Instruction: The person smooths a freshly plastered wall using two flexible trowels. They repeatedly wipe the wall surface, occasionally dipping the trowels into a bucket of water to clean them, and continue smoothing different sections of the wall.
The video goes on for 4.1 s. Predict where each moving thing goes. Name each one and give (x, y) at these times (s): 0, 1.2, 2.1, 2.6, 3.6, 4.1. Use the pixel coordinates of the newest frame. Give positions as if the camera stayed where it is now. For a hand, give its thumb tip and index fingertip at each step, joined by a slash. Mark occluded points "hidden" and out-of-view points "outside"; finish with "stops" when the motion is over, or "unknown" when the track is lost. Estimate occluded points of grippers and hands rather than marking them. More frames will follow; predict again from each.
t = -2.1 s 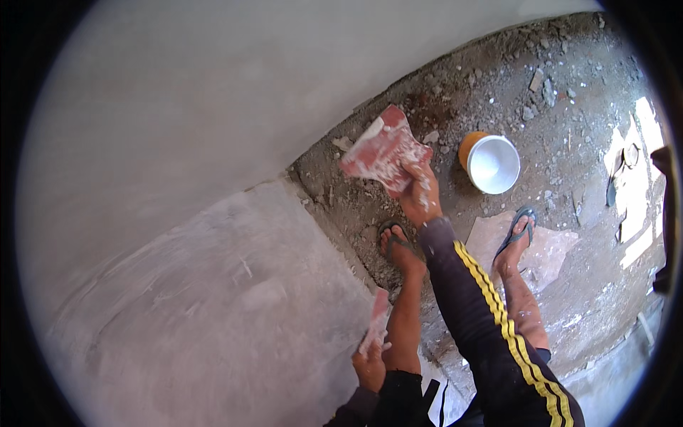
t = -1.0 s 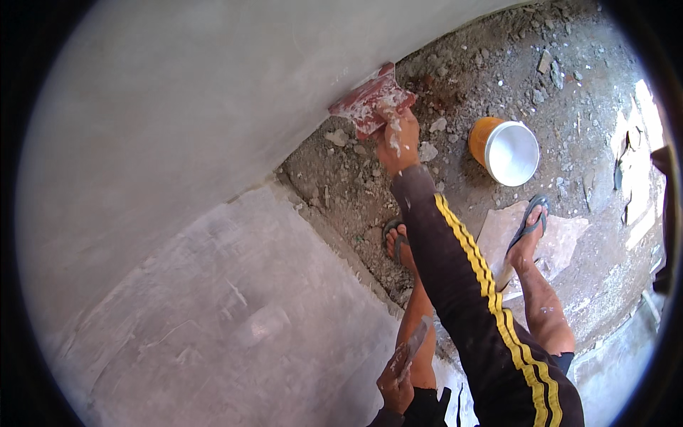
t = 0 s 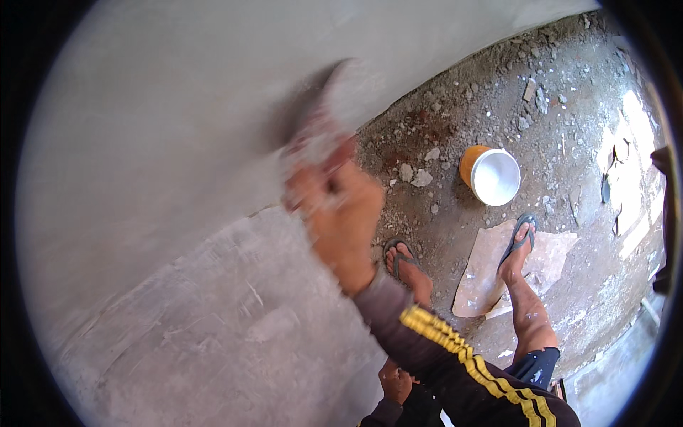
wide red plastic trowel: (318, 128) (363, 108) (140, 295) (292, 209) (208, 63) (570, 233)
left hand: (406, 366)/(406, 355) (404, 353)/(403, 342) (400, 350)/(400, 342) (396, 348)/(395, 338) (403, 349)/(397, 334) (468, 241)/(456, 222)
right hand: (301, 177)/(301, 162) (362, 137)/(358, 127) (214, 319)/(165, 296) (305, 224)/(300, 195) (406, 103)/(401, 82) (573, 252)/(571, 244)

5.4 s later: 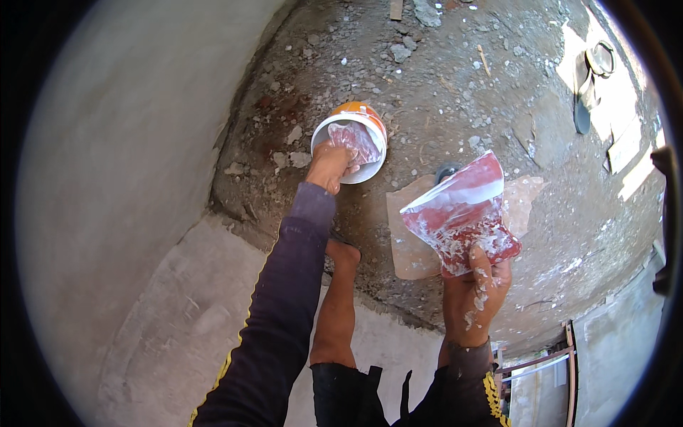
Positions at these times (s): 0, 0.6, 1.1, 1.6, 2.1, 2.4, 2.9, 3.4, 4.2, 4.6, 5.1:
wide red plastic trowel: (464, 216) (389, 201) (360, 139) (254, 233) (228, 218) (231, 202) (203, 210) (189, 208) (242, 226) (236, 243) (284, 255)
narrow red plastic trowel: (352, 144) (323, 180) (281, 229) (179, 240) (245, 276) (297, 332) (301, 334) (298, 328) (228, 275) (237, 279) (243, 278)
left hand: (353, 150)/(352, 142) (315, 202)/(315, 189) (267, 247)/(255, 240) (192, 265)/(169, 261) (252, 300)/(250, 288) (300, 350)/(300, 340) (301, 351)/(301, 343) (298, 347)/(302, 339) (222, 296)/(222, 285) (220, 294)/(225, 285) (225, 290)/(228, 282)
right hand: (477, 252)/(482, 227) (412, 212)/(415, 187) (368, 194)/(349, 166) (259, 269)/(266, 171) (245, 232)/(243, 199) (239, 210)/(240, 199) (208, 221)/(208, 213) (192, 213)/(190, 204) (253, 223)/(246, 203) (243, 239)/(231, 238) (295, 250)/(280, 244)

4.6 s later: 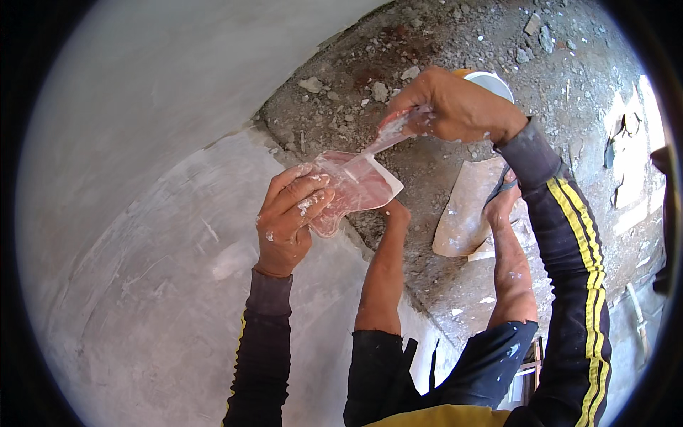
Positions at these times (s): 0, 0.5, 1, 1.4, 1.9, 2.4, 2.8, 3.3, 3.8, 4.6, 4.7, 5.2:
wide red plastic trowel: (393, 132) (444, 167) (414, 172) (378, 117) (302, 67) (310, 63) (119, 90) (251, 104) hidden (99, 87) hidden hidden
narrow red plastic trowel: (352, 187) (352, 190) (356, 173) (364, 229) (373, 294) (367, 290) (378, 264) (364, 273) (348, 283) (284, 317) (285, 313) (269, 325)
left hand: (302, 210)/(332, 191) (305, 207)/(330, 190) (335, 201)/(339, 171) (348, 254)/(342, 234) (361, 315)/(354, 310) (358, 309)/(353, 306) (361, 301)/(356, 297) (356, 301)/(350, 296) (336, 314)/(331, 308) (288, 334)/(280, 326) (288, 337)/(280, 329) (281, 336)/(275, 326)
right hand: (410, 130)/(386, 124) (463, 163)/(444, 152) (427, 151)/(406, 141) (405, 121)/(390, 100) (299, 74)/(302, 66) (315, 67)/(316, 58) (134, 155)/(131, 129) (253, 112)/(256, 99) (55, 308)/(47, 290) (103, 99)/(110, 67) unknown

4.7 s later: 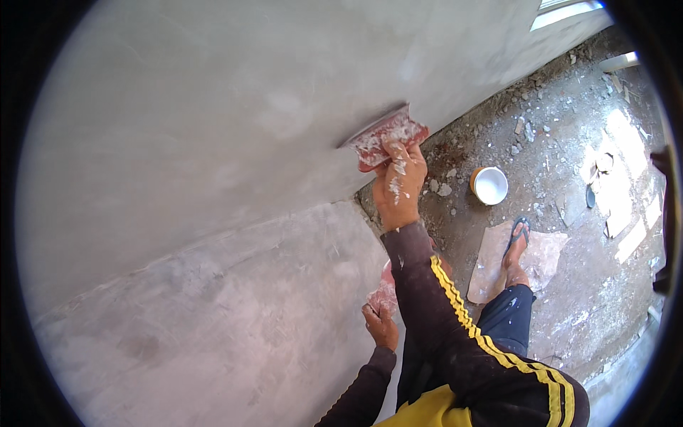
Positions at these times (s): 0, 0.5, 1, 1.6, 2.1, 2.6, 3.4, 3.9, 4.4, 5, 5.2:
wide red plastic trowel: (384, 136) (359, 180) (263, 161) (379, 128) (141, 163) (298, 71) (447, 64) outside (379, 149) (460, 249) (440, 255)
narrow red plastic trowel: (384, 290) (369, 303) (380, 270) (375, 285) (360, 292) (367, 285) (369, 268) (378, 268) (407, 270) (411, 268) (408, 280)
left hand: (384, 305)/(376, 305) (377, 309)/(371, 307) (369, 307)/(363, 304) (371, 304)/(362, 301) (371, 296)/(362, 292) (365, 299)/(358, 297) (363, 288)/(358, 283) (373, 284)/(372, 274) (415, 270)/(409, 258) (408, 279)/(401, 274) (406, 292)/(402, 290)
right hand: (385, 142)/(387, 133) (350, 194)/(351, 180) (273, 208)/(272, 150) (393, 130)/(390, 123) (198, 210)/(109, 172) (256, 157)/(253, 92) (416, 67)/(416, 60) (315, 99)/(295, 42) (443, 163)/(439, 136) (457, 248)/(453, 238) (433, 249)/(429, 242)

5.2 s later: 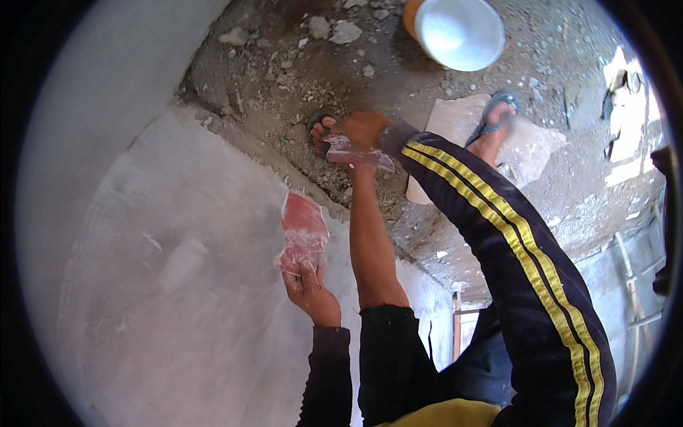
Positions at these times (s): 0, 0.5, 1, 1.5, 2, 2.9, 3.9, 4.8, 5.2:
wide red plastic trowel: (357, 154) (354, 151) (363, 160) (244, 97) (138, 117) (84, 124) (554, 136) (539, 118) (461, 93)
narrow red plastic trowel: (302, 233) (317, 248) (320, 257) (331, 268) (320, 261) (310, 265) (400, 7) (419, 33) (406, 46)
left hand: (303, 263)/(296, 253) (317, 274)/(314, 266) (319, 284)/(313, 277) (331, 292)/(327, 285) (318, 277)/(318, 274) (323, 270)/(319, 264) (401, 23)/(386, 11) (406, 49)/(400, 34) (384, 66)/(387, 51)
right hand: (341, 145)/(333, 132) (331, 142)/(323, 138) (362, 122)/(354, 121) (255, 105)/(255, 92) (142, 127)/(140, 116) (93, 216)/(79, 172) (559, 161)/(558, 147) (550, 148)/(550, 129) (490, 106)/(500, 91)

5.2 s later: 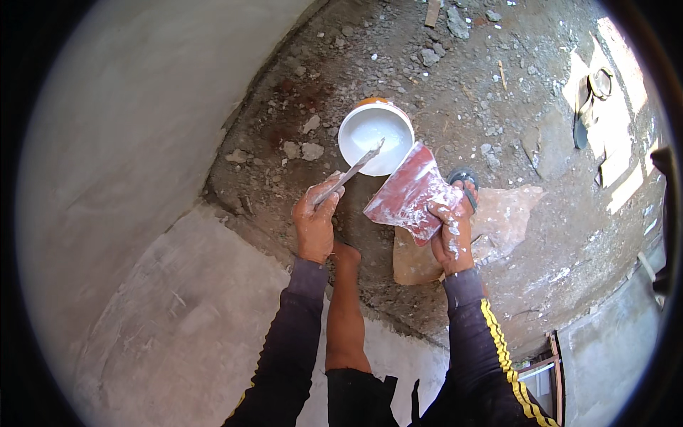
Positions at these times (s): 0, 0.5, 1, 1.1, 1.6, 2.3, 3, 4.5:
wide red plastic trowel: (414, 196) (410, 171) hidden hidden hidden hidden hidden (209, 209)
narrow red plastic trowel: (350, 173) (293, 205) hidden hidden hidden hidden hidden (421, 352)
left hand: (333, 195)/(335, 182) (261, 251)/(245, 243) unknown
right hand: (438, 204)/(458, 181) (435, 214)/(419, 143) unknown

